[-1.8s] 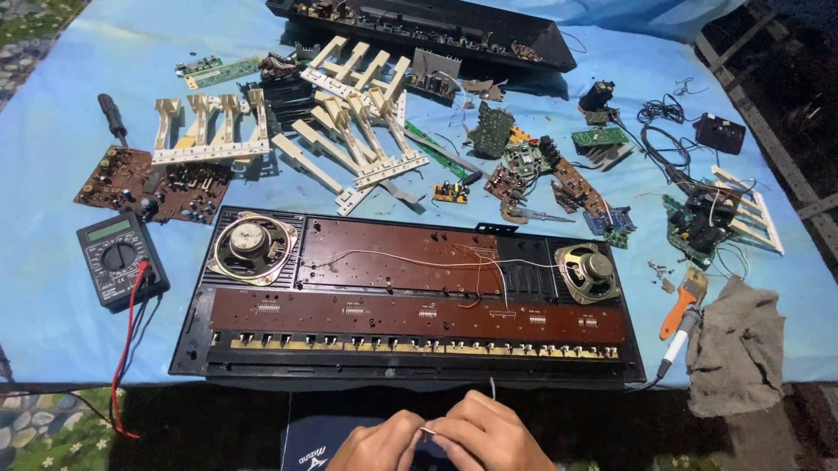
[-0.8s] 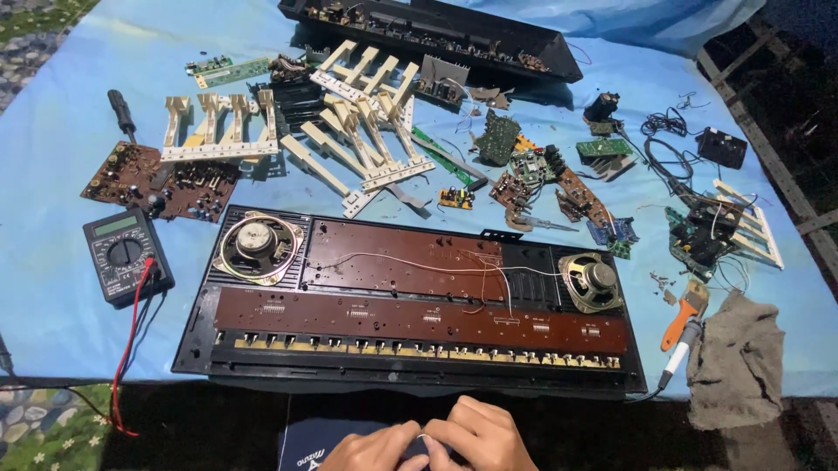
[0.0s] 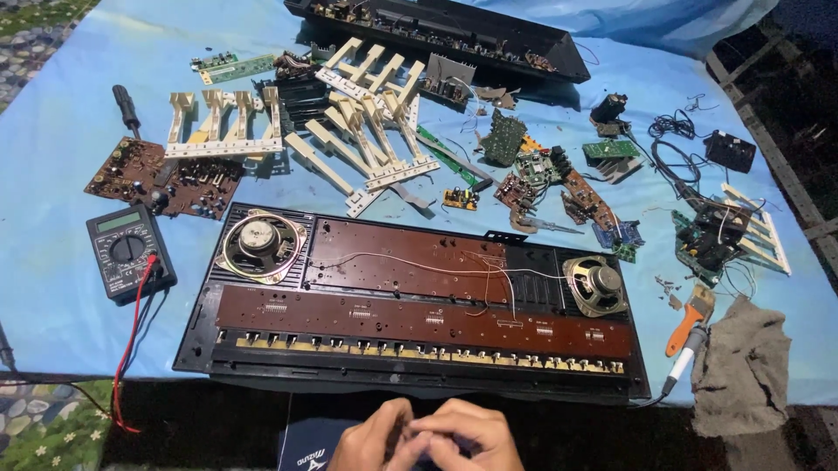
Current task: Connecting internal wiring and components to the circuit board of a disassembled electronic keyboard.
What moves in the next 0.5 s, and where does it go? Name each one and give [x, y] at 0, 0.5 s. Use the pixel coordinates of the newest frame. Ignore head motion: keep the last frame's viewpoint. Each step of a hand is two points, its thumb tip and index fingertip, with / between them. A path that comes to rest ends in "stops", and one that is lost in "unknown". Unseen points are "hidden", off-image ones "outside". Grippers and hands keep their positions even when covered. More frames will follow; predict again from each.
left hand: [423, 436]/[409, 420] [423, 443]/[418, 455]
right hand: [428, 442]/[414, 427] [448, 440]/[441, 429]

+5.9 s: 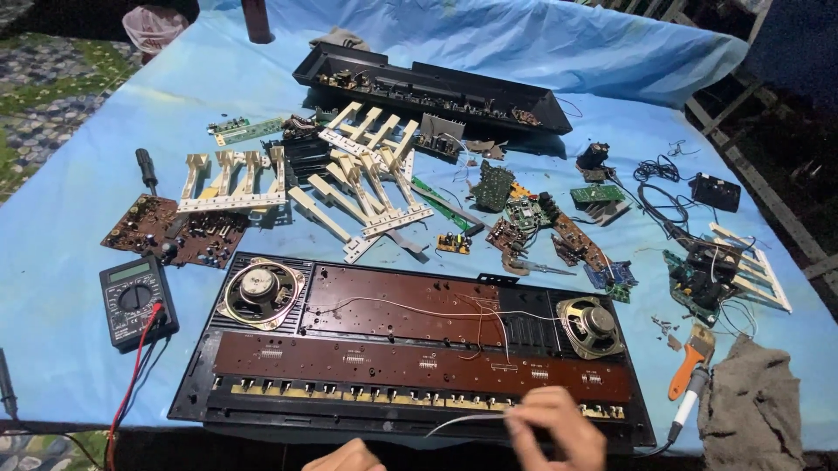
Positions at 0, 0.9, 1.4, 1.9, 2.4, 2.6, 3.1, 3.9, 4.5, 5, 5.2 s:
short grey ribbon wire: [471, 417] [451, 466] [512, 423] [459, 429] [383, 433] [395, 432] [434, 461] [421, 420] [428, 339] [407, 346] [406, 346]
left hand: [389, 457]/outside [390, 459]/outside [343, 457]/[337, 461] outside/[378, 462] [387, 465]/outside [394, 465]/outside outside [391, 439]/[391, 424] [389, 383]/[391, 372] [402, 393]/[400, 370] [403, 395]/[402, 374]
right hand: [510, 422]/[511, 419] [475, 453]/[471, 457] [562, 439]/[556, 431] [498, 443]/[507, 427] outside outside/[421, 454] [456, 439]/[439, 423] [448, 405]/[441, 388] [447, 358]/[446, 348] [427, 362]/[420, 354] [426, 363]/[421, 355]

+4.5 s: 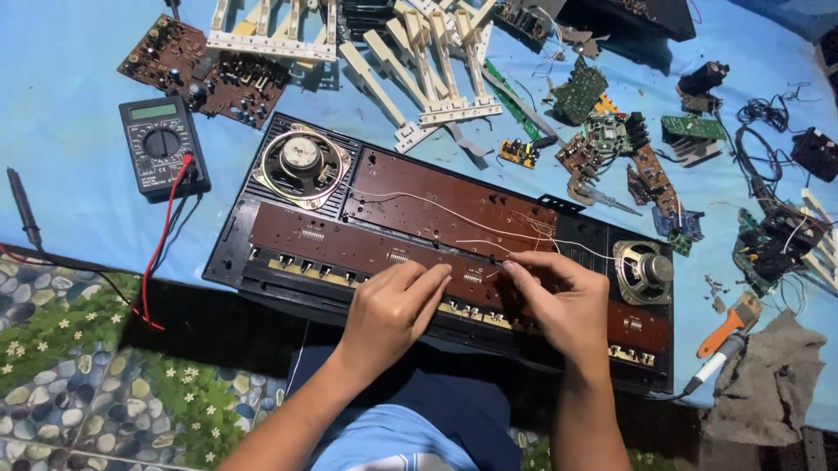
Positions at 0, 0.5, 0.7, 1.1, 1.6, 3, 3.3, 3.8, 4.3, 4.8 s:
short grey ribbon wire: [490, 245] [464, 246] [463, 246] [463, 243] [463, 246] [459, 252] [460, 243] [455, 222] [439, 220] [448, 226]
left hand: [445, 282]/[450, 271] [453, 294]/[455, 271] [453, 295]/[455, 275] [449, 294]/[455, 277] [448, 295]/[457, 275] stops
right hand: [506, 269]/[508, 259] [482, 268]/[478, 258] [481, 269]/[479, 259] [486, 265]/[485, 257] [486, 267]/[483, 262] [477, 274]/[478, 267] [481, 271]/[479, 264] [470, 246]/[470, 233] [447, 234]/[445, 217] [461, 233]/[461, 228]

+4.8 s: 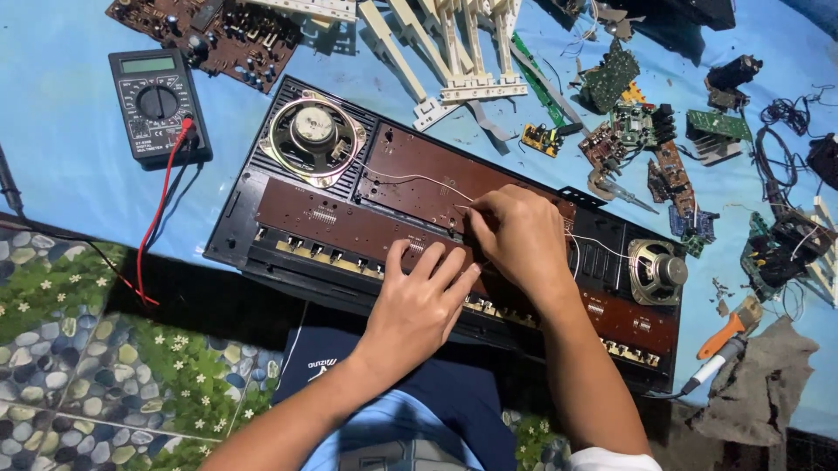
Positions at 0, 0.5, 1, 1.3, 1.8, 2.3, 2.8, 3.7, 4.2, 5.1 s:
right hand: [477, 217]/[476, 211] [470, 216]/[477, 212] [469, 218]/[474, 213] [469, 216]/[473, 212] [469, 212]/[475, 209] [467, 214]/[467, 209] [464, 208]/[473, 202] [460, 202]/[464, 193] [461, 204]/[467, 198] [461, 210]/[460, 203]

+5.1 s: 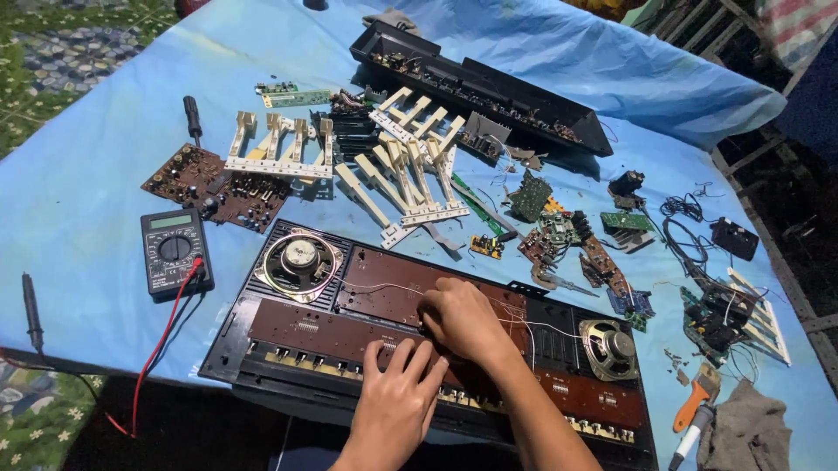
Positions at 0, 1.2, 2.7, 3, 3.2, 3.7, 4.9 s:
thin white wire: hidden hidden [639, 277] [637, 275] [641, 283] [625, 246] [549, 217]
left hand: [435, 392]/[439, 359] [326, 438]/[332, 428] unknown
right hand: [428, 315]/[427, 310] [714, 373]/[718, 360] [646, 286]/[642, 289] [648, 285]/[642, 293] [655, 280]/[650, 285] [630, 239]/[627, 227] [549, 234]/[549, 230]

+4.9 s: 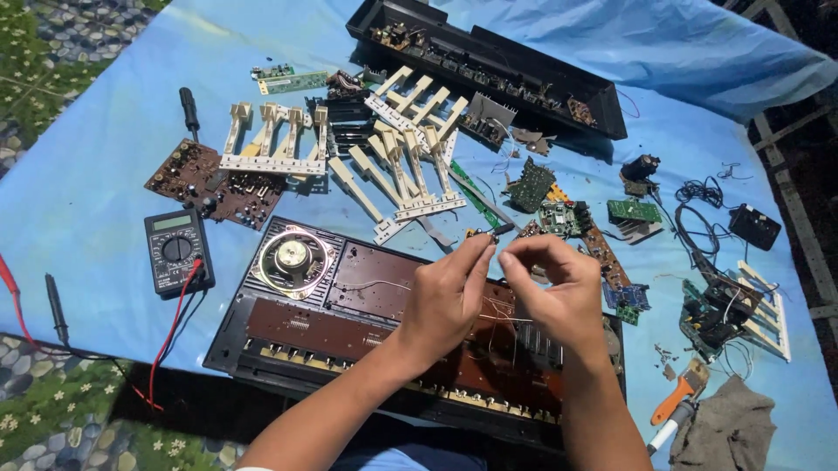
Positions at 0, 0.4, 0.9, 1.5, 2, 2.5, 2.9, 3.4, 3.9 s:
thin white wire: [498, 241] [492, 283] [498, 289] [485, 279] [475, 272] [356, 287] [371, 304] [421, 330] [423, 369]
left hand: [492, 250]/[500, 247] [495, 262]/[501, 280] [503, 276]/[501, 294] [492, 283]/[485, 280] [447, 281]/[447, 289] [329, 292]/[336, 300] [344, 302]/[353, 307] [387, 315]/[395, 334] [405, 341]/[410, 362]
right hand: [500, 256]/[499, 252] [506, 257]/[502, 255] [510, 268]/[512, 267] [492, 290]/[493, 281] [557, 253]/[557, 243] [596, 224]/[593, 223] [528, 229]/[526, 230] [444, 312]/[436, 295] [419, 369]/[413, 367]

